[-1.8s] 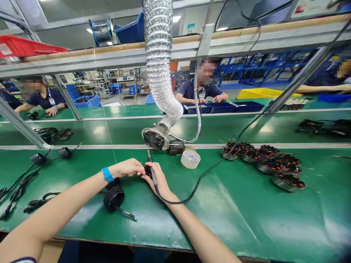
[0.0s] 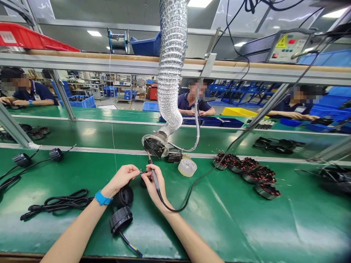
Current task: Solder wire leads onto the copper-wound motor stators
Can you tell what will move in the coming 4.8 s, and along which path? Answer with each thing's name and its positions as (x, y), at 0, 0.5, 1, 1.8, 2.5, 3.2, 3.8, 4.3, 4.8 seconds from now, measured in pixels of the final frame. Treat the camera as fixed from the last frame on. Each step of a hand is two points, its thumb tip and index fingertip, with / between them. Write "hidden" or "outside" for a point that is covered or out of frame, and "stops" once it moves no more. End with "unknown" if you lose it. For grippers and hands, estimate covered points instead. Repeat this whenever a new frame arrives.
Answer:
soldering iron: (154, 176) (148, 178) (155, 177) (162, 172) (163, 173) (163, 172) (151, 174) (145, 170) (151, 174)
left hand: (142, 171)/(139, 175) (141, 180)/(143, 184) (145, 176)/(141, 181) (141, 169)/(138, 172) (141, 168)/(138, 172) (142, 168)/(138, 172) (143, 169)/(138, 174) stops
right hand: (145, 174)/(147, 167) (139, 180)/(139, 172) (147, 174)/(147, 167) (159, 166)/(154, 168) (158, 167)/(152, 170) (159, 166)/(153, 169) (145, 169)/(142, 160) (143, 171)/(138, 160) (147, 170)/(143, 162)

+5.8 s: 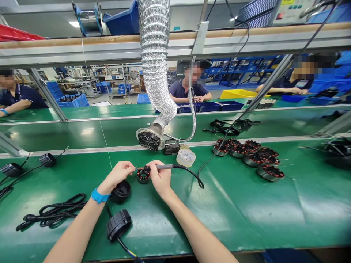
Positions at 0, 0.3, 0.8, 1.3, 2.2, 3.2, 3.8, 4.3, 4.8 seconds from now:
soldering iron: (158, 167) (158, 167) (159, 166) (159, 165) (160, 165) (144, 168) stops

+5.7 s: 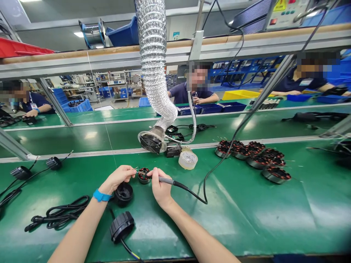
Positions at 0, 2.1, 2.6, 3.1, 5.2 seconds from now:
soldering iron: (161, 178) hidden hidden (147, 171) (273, 170)
copper-wound motor stator: (144, 175) hidden hidden (142, 171) (128, 167)
copper-wound motor stator: (276, 175) (276, 175) (276, 175) (276, 175) (275, 168)
black round housing with cable: (123, 194) hidden hidden (124, 186) hidden

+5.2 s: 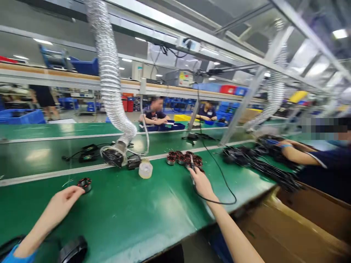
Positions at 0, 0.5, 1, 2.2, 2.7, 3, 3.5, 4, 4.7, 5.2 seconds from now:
soldering iron: (193, 169) (194, 171) (161, 193) (105, 194) (106, 193) (107, 192) (109, 193) (109, 191) (110, 188) (105, 182)
copper-wound motor stator: (84, 185) (83, 181) (81, 177) stops
copper-wound motor stator: (196, 168) (195, 172) (157, 193) (98, 198) (99, 197) (100, 195) (103, 195) (103, 194) (103, 192) (99, 194)
black round housing with cable: (73, 251) (73, 251) (73, 251) (73, 251) (73, 251) (73, 251) (73, 251) (77, 227) (81, 201) (79, 205)
thin silver solder wire: hidden (68, 151) (68, 151) (68, 151) (68, 151) (68, 151) (68, 151) (79, 155) (52, 152) (52, 152)
left hand: (84, 191)/(81, 195) (82, 187)/(85, 180) (84, 197)/(87, 201) unknown
right hand: (196, 176)/(188, 169) (190, 172)/(190, 169) (154, 194)/(153, 189) (92, 212)/(95, 191) (92, 210)/(97, 189) (93, 209)/(98, 188) (99, 202)/(100, 190) (100, 200)/(100, 188) (100, 197)/(101, 184) (94, 183)/(97, 176)

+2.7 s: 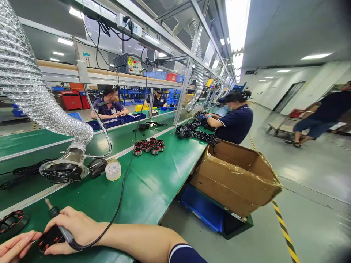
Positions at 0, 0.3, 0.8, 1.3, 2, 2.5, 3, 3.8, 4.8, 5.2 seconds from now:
soldering iron: (63, 226) (65, 224) (67, 224) (67, 221) (67, 218) (54, 216) (47, 224) (50, 223) (53, 219) (50, 223)
copper-wound motor stator: (52, 237) (54, 233) (60, 230) (60, 229) (59, 226) (50, 234) stops
right hand: outside/(43, 231) (43, 262)/(46, 227) (51, 246)/(48, 229) (54, 241)/(49, 227) (51, 238)/(49, 221) (30, 228)/(35, 215) (19, 243)/(23, 226) (26, 238)/(28, 224) (29, 232)/(34, 218) (34, 230)/(26, 225)

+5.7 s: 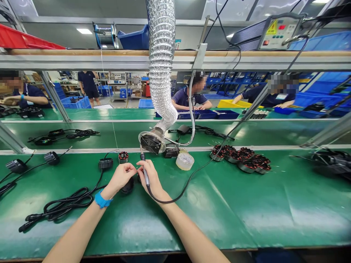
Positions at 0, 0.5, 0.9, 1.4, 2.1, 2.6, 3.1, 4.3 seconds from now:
soldering iron: (145, 173) (159, 170) (158, 171) (158, 169) (158, 169) (160, 169) (155, 172) (145, 169)
right hand: (141, 170)/(136, 165) (155, 162)/(147, 167) (153, 164)/(145, 170) (157, 160)/(149, 167) (156, 162)/(148, 168) (158, 161)/(149, 166) (148, 163)/(143, 161) (141, 171)/(137, 160)

